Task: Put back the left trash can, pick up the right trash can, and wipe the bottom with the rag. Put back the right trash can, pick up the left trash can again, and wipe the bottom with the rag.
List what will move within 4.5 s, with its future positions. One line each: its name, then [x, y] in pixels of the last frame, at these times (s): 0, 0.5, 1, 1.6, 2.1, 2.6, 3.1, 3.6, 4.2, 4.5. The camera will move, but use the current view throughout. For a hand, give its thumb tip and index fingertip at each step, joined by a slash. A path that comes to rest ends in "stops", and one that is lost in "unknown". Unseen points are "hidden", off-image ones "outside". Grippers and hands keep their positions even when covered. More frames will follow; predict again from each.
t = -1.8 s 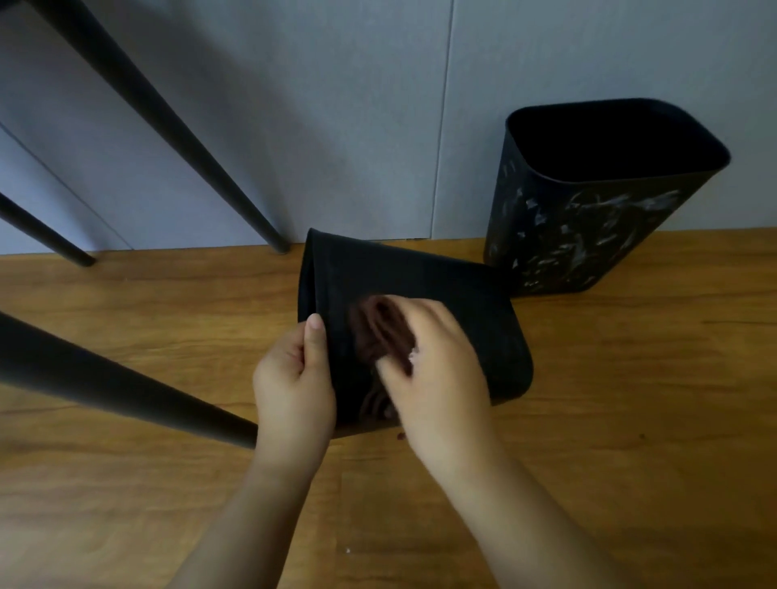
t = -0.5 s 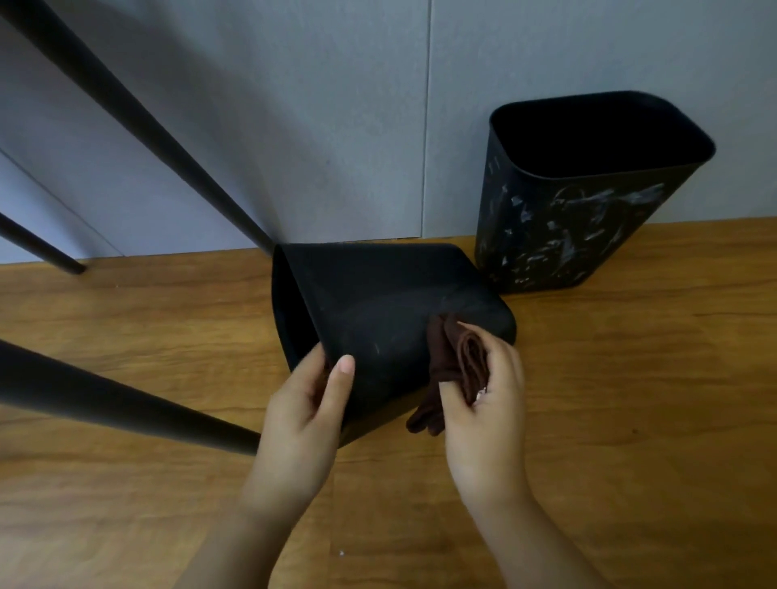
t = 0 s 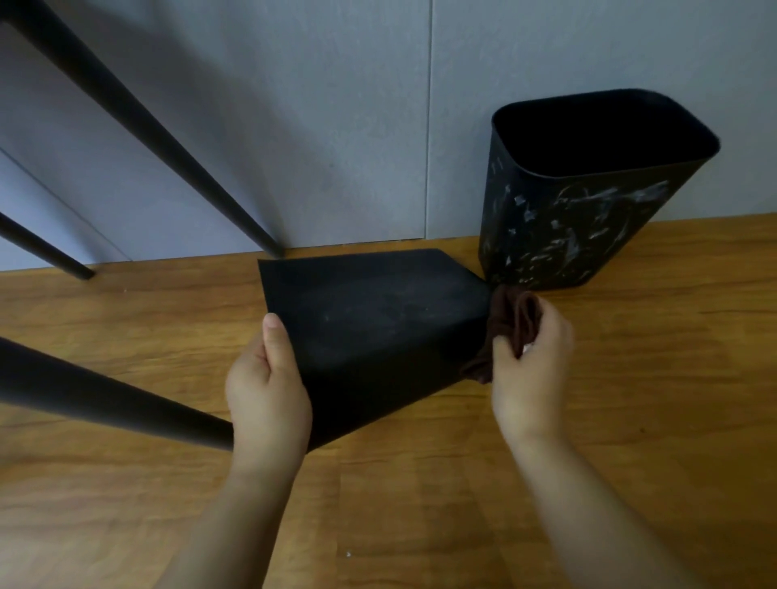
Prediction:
plain black trash can: [370, 338] [366, 334] [380, 317] [366, 273] [390, 235] [402, 243] [434, 172] stops
brown rag: [510, 325] [481, 328] [346, 353] [604, 246] [623, 213] [596, 243] [747, 134] [635, 176] [756, 162] [737, 154]
left hand: [270, 315]/[308, 355] [277, 308]/[307, 360] [282, 289]/[316, 351] [372, 260]/[369, 264] [404, 287]/[392, 286] [438, 361]/[432, 342] outside/[688, 47] [604, 68]/[633, 113] outside/[757, 66] [668, 126]/[700, 86]
right hand: [496, 331]/[523, 291] [463, 339]/[487, 288] [330, 354]/[321, 305] [611, 207]/[569, 205] [660, 151]/[597, 166] [628, 176]/[594, 188] [766, 55]/[648, 87] [757, 107]/[687, 123] [689, 101]/[694, 55] outside/[721, 13]

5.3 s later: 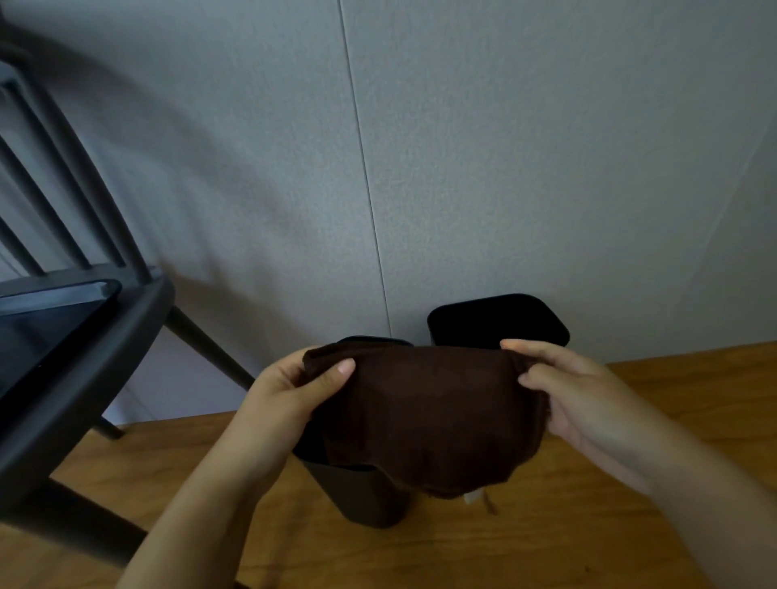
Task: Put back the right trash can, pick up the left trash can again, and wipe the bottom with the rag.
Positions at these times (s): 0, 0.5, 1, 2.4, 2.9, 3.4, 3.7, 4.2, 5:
plain black trash can: [358, 468] [358, 468] [358, 468] [358, 468] [358, 468] [358, 468] [358, 468] [359, 421] [344, 493]
brown rag: [431, 415] [406, 468] [471, 455] [429, 411] [433, 411] [434, 424] [432, 411] [499, 420] [364, 464]
left hand: [347, 369]/[366, 361] [399, 381]/[420, 388] [359, 343]/[425, 404] [363, 352]/[368, 375] [384, 409]/[368, 376] [403, 387]/[422, 382] [409, 364]/[423, 359] [400, 453]/[387, 462] [274, 466]/[305, 490]
right hand: [515, 375]/[491, 343] [445, 420]/[422, 398] [439, 359]/[420, 368] [478, 358]/[467, 369] [471, 367]/[454, 361] [419, 389]/[420, 374] [433, 384]/[427, 364] [499, 387]/[503, 383] [362, 465]/[365, 418]

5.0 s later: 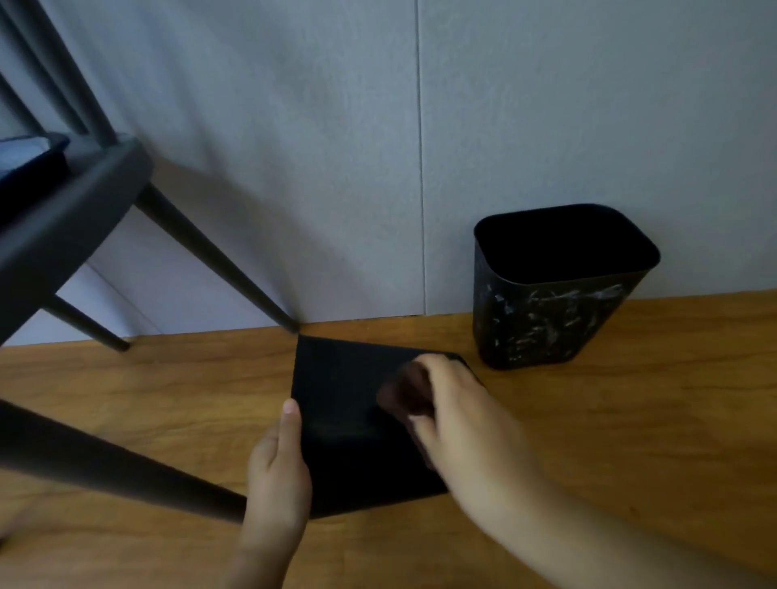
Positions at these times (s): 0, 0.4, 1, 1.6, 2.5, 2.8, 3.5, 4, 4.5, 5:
plain black trash can: [379, 425] [381, 422] [392, 415] [366, 427] [340, 331] [352, 314] [364, 307] [360, 301] stops
black trash can with white smears: [556, 287] [556, 287] [556, 287] [556, 287] [556, 287] [556, 287] [556, 287] [556, 287] [551, 298] [581, 443]
brown rag: [407, 395] [356, 411] [330, 442] [450, 379] [586, 357] [578, 349] [614, 344] [694, 332] [752, 346] outside
left hand: [294, 390]/[332, 419] [294, 402]/[337, 429] [297, 365]/[333, 404] [290, 386]/[322, 399] [406, 329]/[390, 324] [434, 293]/[424, 286] [380, 330]/[388, 323] [627, 266]/[616, 239] [615, 293]/[596, 295] [540, 332]/[537, 369]
right hand: [405, 396]/[408, 340] [366, 422]/[356, 356] [320, 491]/[314, 403] [446, 405]/[458, 348] [563, 339]/[576, 303] [552, 334]/[566, 289] [597, 319]/[606, 290] [688, 299]/[711, 273] [749, 314]/[768, 287] [772, 394]/outside

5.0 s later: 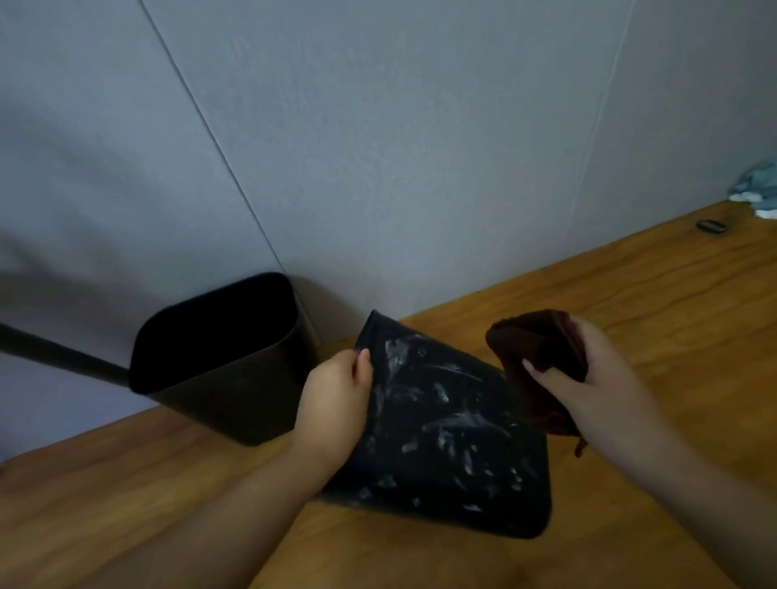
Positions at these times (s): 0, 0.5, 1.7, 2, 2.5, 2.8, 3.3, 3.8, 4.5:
black trash can with white smears: [437, 431] [391, 466] [411, 484] [402, 489] [407, 492] [398, 486] [398, 487] [391, 488] [389, 490]
brown rag: [537, 364] [410, 424] [326, 443] [358, 416] [327, 431] [439, 402] [458, 399] [435, 430] [415, 461]
left hand: [368, 348]/[372, 381] [306, 426]/[332, 447] [304, 431]/[337, 440] [302, 435]/[336, 445] [307, 438]/[338, 450] [295, 436]/[329, 448] [297, 436]/[330, 453] [291, 434]/[325, 450] [289, 429]/[319, 442]
right hand: [517, 354]/[522, 318] [400, 420]/[391, 367] [332, 463]/[298, 400] [353, 424]/[342, 368] [327, 433]/[309, 379] [435, 415]/[431, 360] [453, 410]/[454, 363] [432, 446]/[422, 388] [426, 484]/[394, 428]

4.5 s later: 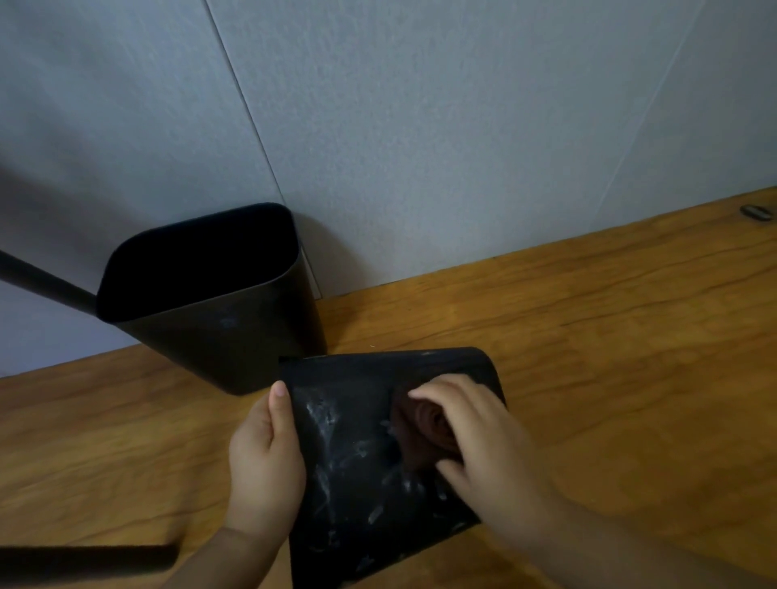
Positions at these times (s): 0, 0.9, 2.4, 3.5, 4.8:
brown rag: [422, 427] [439, 396] [456, 393] [405, 431] [359, 419]
left hand: [279, 378]/[313, 396] [315, 386]/[353, 412] [299, 391]/[337, 417] [302, 398]/[335, 426] [293, 396]/[327, 448]
right hand: [432, 454]/[401, 389] [445, 405]/[426, 349] [456, 406]/[442, 348] [427, 443]/[384, 393] [360, 428]/[342, 368]

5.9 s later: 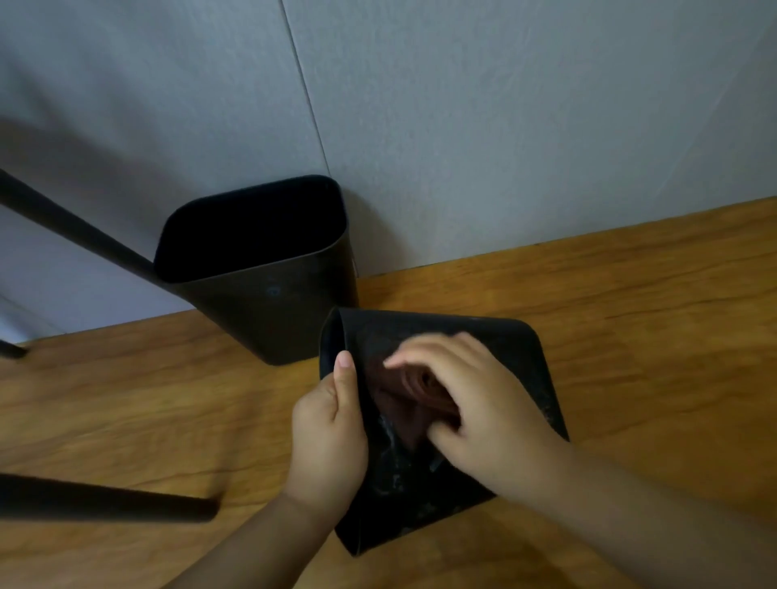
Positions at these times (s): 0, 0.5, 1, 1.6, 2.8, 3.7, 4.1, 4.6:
black trash can with white smears: [435, 419] [434, 417] [428, 409] [421, 401] [419, 398] [412, 408] stops
brown rag: [410, 398] [424, 454] [448, 415] [381, 387] [383, 404] [476, 369] [460, 363] [491, 354]
left hand: [347, 355]/[362, 414] [342, 358]/[359, 419] [331, 345]/[349, 398] [338, 325]/[358, 383] [328, 373]/[358, 406] [322, 380]/[354, 406] [320, 382]/[351, 407] [322, 385]/[355, 418]
right hand: [422, 418]/[385, 361] [444, 466]/[388, 421] [455, 431]/[421, 376] [373, 403]/[374, 339] [395, 420]/[373, 360] [482, 386]/[473, 333] [467, 375]/[458, 324] [488, 367]/[489, 318]

